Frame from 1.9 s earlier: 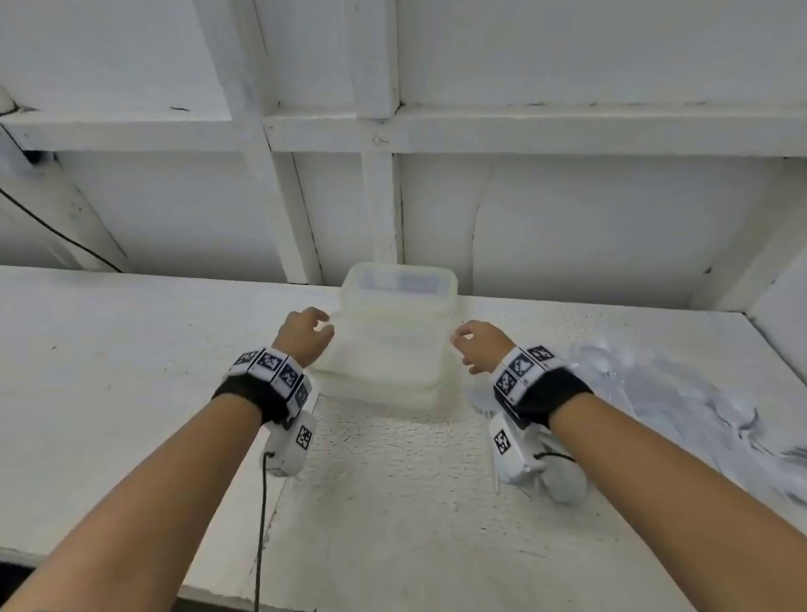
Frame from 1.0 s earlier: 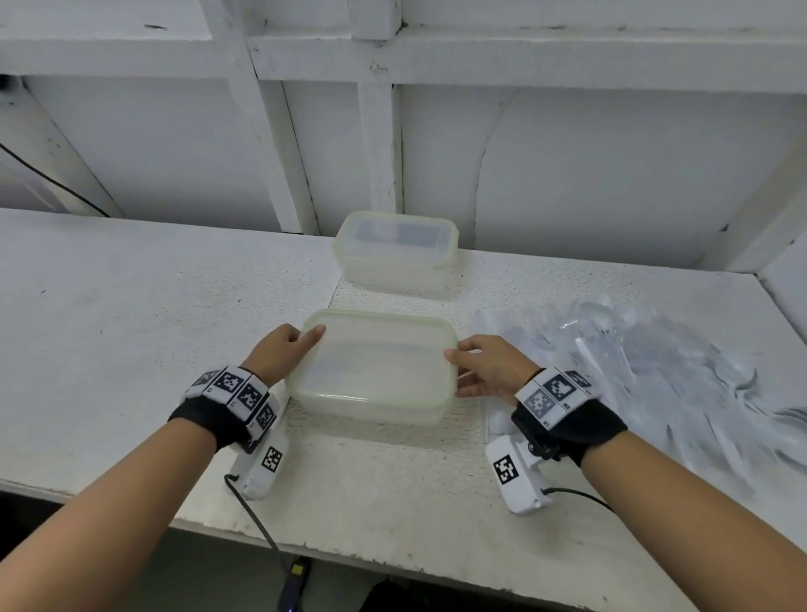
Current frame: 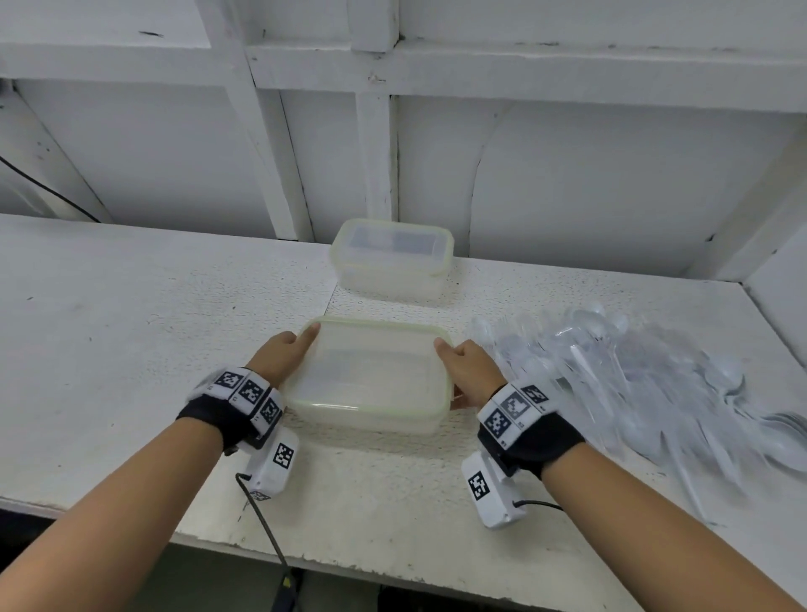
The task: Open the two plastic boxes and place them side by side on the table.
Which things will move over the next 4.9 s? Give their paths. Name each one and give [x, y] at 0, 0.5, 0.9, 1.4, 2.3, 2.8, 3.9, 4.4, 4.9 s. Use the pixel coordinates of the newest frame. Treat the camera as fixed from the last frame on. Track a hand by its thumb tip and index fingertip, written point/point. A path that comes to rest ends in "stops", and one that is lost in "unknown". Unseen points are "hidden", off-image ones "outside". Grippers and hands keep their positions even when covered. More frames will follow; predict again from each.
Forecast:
clear plastic box: [371, 384] [370, 383] [368, 381] [375, 382] [378, 377] [364, 384] [381, 350] [388, 360] [375, 354]
clear green-rimmed lid: [371, 367] [370, 366] [368, 364] [374, 362] [377, 359] [362, 321] [391, 375] [387, 375] [377, 367]
left hand: [314, 319]/[307, 347] [317, 322]/[300, 354] [293, 307]/[293, 338] [327, 337]/[333, 366] [337, 332]/[332, 352] [329, 266]/[339, 287] [341, 353]/[339, 346] [334, 294]/[315, 297] [316, 322]/[316, 329]
right hand: [435, 338]/[441, 359] [434, 335]/[444, 360] [438, 335]/[448, 352] [419, 386]/[439, 420] [413, 310]/[420, 328] [363, 373]/[367, 311] [461, 343]/[443, 373] [437, 374]/[450, 366] [440, 360]/[448, 358]

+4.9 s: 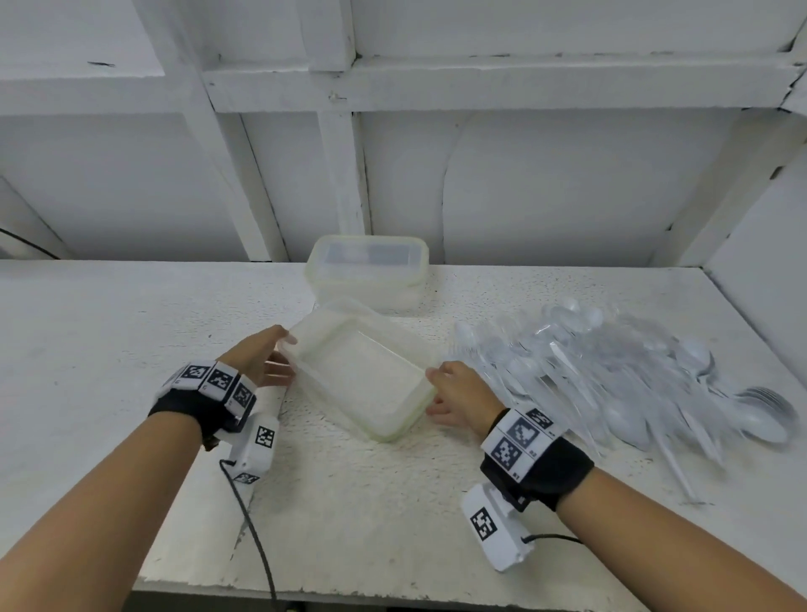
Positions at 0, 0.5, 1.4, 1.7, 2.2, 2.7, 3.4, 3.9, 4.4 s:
clear plastic box: [359, 370] [359, 361] [345, 408] stops
clear green-rimmed lid: [363, 382] [362, 378] [352, 430] stops
clear plastic box: [368, 276] [368, 276] [368, 276] [368, 276] [369, 282] [367, 281] [353, 290] stops
clear green-rimmed lid: [368, 257] [368, 257] [368, 257] [368, 257] [368, 263] [366, 263] [349, 276] [345, 274] [348, 281]
left hand: [296, 344]/[297, 350] [295, 354]/[297, 358] [248, 330]/[259, 340] [268, 252]/[279, 264] [310, 251]/[317, 258] [308, 255]/[305, 254] [308, 284]/[303, 298] stops
right hand: [425, 370]/[432, 367] [423, 338]/[424, 355] [427, 344]/[429, 353] [428, 279]/[427, 286] [422, 257]/[423, 259] [423, 252]/[429, 254] [401, 285]/[401, 297] [393, 287]/[400, 298] [366, 257]/[386, 279]

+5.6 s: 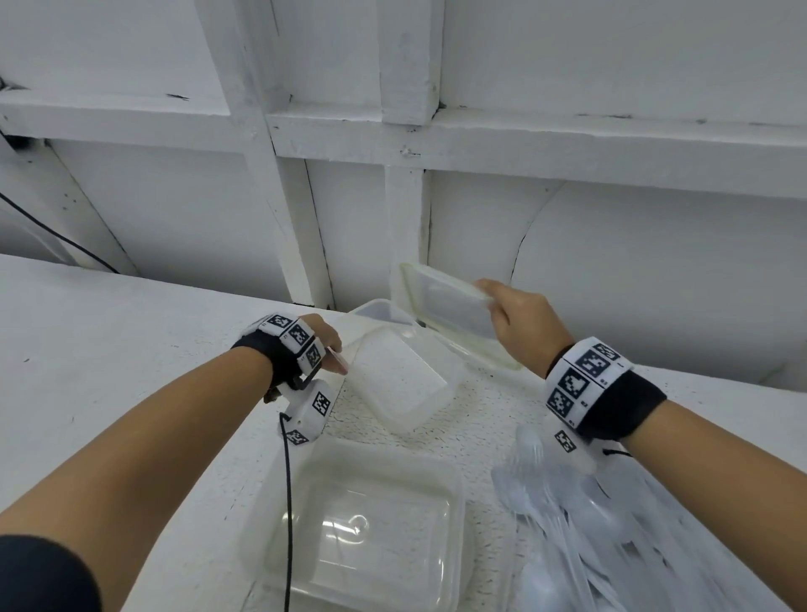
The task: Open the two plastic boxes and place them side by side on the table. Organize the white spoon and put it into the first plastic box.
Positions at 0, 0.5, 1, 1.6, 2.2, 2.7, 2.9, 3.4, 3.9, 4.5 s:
clear plastic box: [359, 524] [359, 524] [359, 524] [359, 524] [359, 524] [359, 524] [359, 524] [359, 524] [360, 533] outside
clear green-rimmed lid: [368, 540] [368, 540] [368, 540] [368, 540] [368, 540] [368, 540] [368, 540] [368, 540] [362, 553] outside
clear plastic box: [397, 368] [381, 331] [400, 374] [407, 373] [390, 382] [394, 389] [394, 390] [389, 394] [394, 418] [394, 418]
clear green-rimmed lid: [451, 310] [414, 383] [410, 392] [412, 391] [396, 401] [397, 405] [397, 404] [394, 407] [399, 421] [399, 421]
left hand: [353, 346]/[336, 342] [301, 325]/[300, 337] [340, 372]/[330, 374] [339, 341]/[341, 358] [314, 367]/[319, 384] [317, 379]/[319, 394] [316, 379]/[320, 395] [307, 382]/[305, 393] [282, 462]/[281, 479] [319, 398]/[325, 387]
right hand: [492, 301]/[474, 283] [451, 354]/[447, 347] [463, 348]/[469, 365] [506, 378]/[489, 371] [462, 368]/[462, 383] [451, 399]/[465, 415] [440, 404]/[462, 414] [445, 402]/[460, 413] [454, 501]/[464, 506] [545, 507]/[537, 506]

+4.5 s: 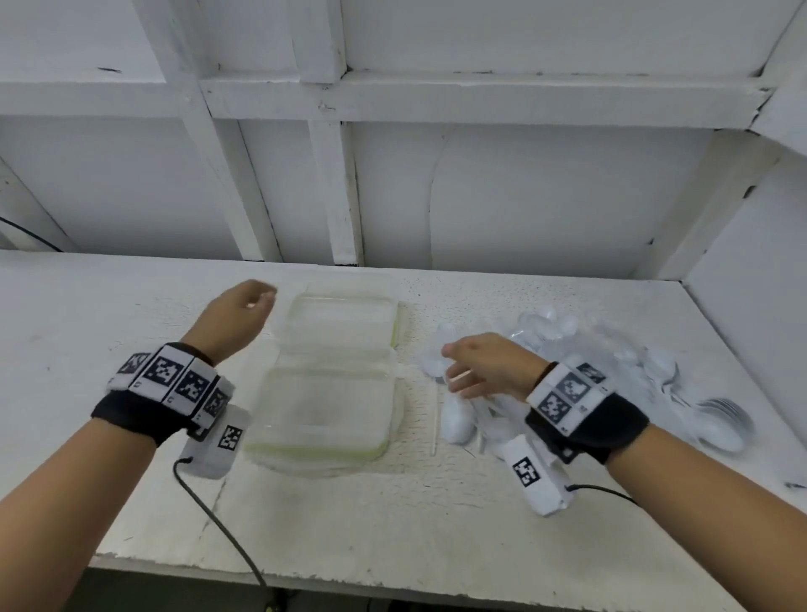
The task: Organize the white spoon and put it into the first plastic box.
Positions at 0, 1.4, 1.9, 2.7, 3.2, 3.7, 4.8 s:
bunch of white plastic spoons: [464, 414] [492, 427] [479, 419] [518, 439] [497, 352] [439, 347] [471, 354]
left hand: [271, 292]/[276, 291] [467, 404]/[467, 392] [457, 395]/[455, 393] [523, 459]/[524, 428] [498, 361]/[480, 372] [432, 353]/[438, 375] [463, 372]/[456, 377]
right hand: [443, 346]/[443, 355] [524, 432]/[502, 417] [498, 442]/[496, 424] [538, 346]/[538, 363] [521, 354]/[508, 370] [494, 432]/[478, 422] [544, 434]/[538, 441]

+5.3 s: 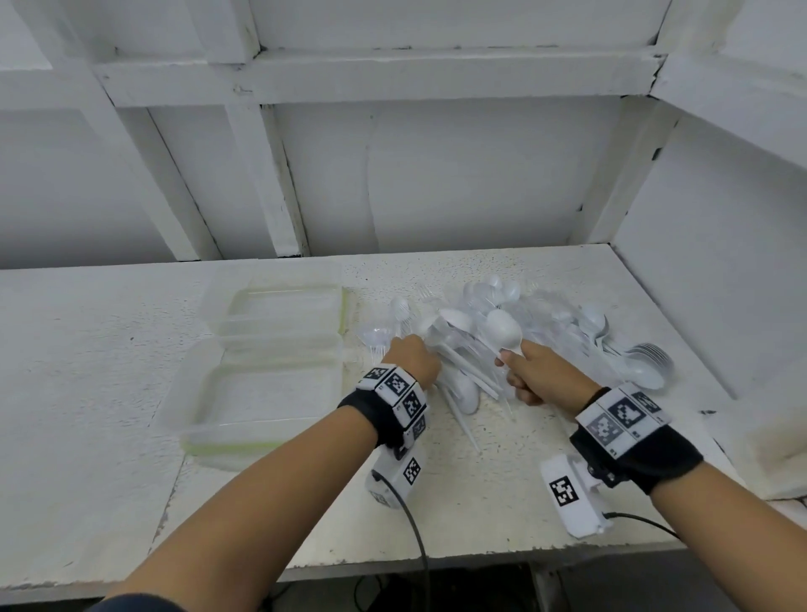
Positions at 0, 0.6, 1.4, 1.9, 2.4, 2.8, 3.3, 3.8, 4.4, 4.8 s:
bunch of white plastic spoons: [432, 336] [426, 336] [458, 367] [408, 352] [466, 360] [484, 361] [424, 317] [365, 309] [417, 324] [415, 330]
left hand: [434, 354]/[426, 363] [419, 361]/[411, 364] [460, 404]/[448, 403] [408, 383]/[416, 379] [456, 381]/[458, 388] [478, 392]/[461, 396] [397, 349]/[391, 359] [393, 337]/[376, 352] [400, 331]/[412, 347] [410, 337]/[403, 355]
right hand: [502, 349]/[495, 361] [447, 349]/[466, 356] [498, 351]/[488, 365] [497, 346]/[483, 354] [526, 360]/[518, 365] [543, 371]/[534, 371] [474, 334]/[465, 351] [401, 359]/[404, 367] [426, 331]/[424, 341] [414, 335]/[416, 327]

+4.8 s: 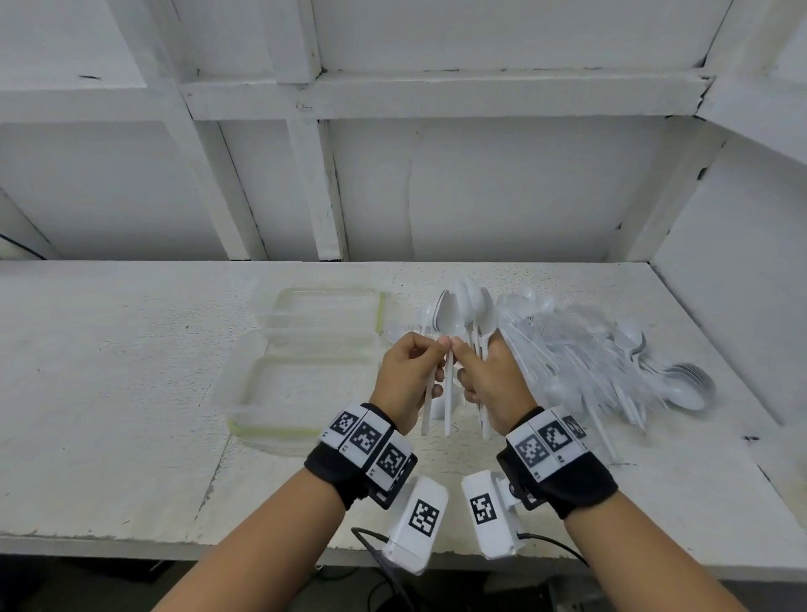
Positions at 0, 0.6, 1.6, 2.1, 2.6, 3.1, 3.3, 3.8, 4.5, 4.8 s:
bunch of white plastic spoons: [451, 331] [451, 334] [436, 336] [440, 336] [438, 337] [438, 339] [435, 340] [434, 342] [398, 343] [362, 319]
left hand: [447, 337]/[440, 353] [446, 342]/[463, 354] [441, 340]/[449, 349] [442, 344]/[450, 348] [440, 345]/[449, 354] [444, 344]/[445, 347] [442, 347]/[446, 352] [442, 350]/[446, 359] [407, 338]/[410, 340] [374, 319]/[383, 323]
right hand: [451, 335]/[452, 328] [451, 334]/[448, 331] [473, 322]/[472, 330] [446, 339]/[451, 354] [465, 329]/[468, 347] [449, 336]/[446, 349] [444, 337]/[449, 363] [453, 326]/[444, 322] [411, 335]/[409, 315] [379, 336]/[373, 318]

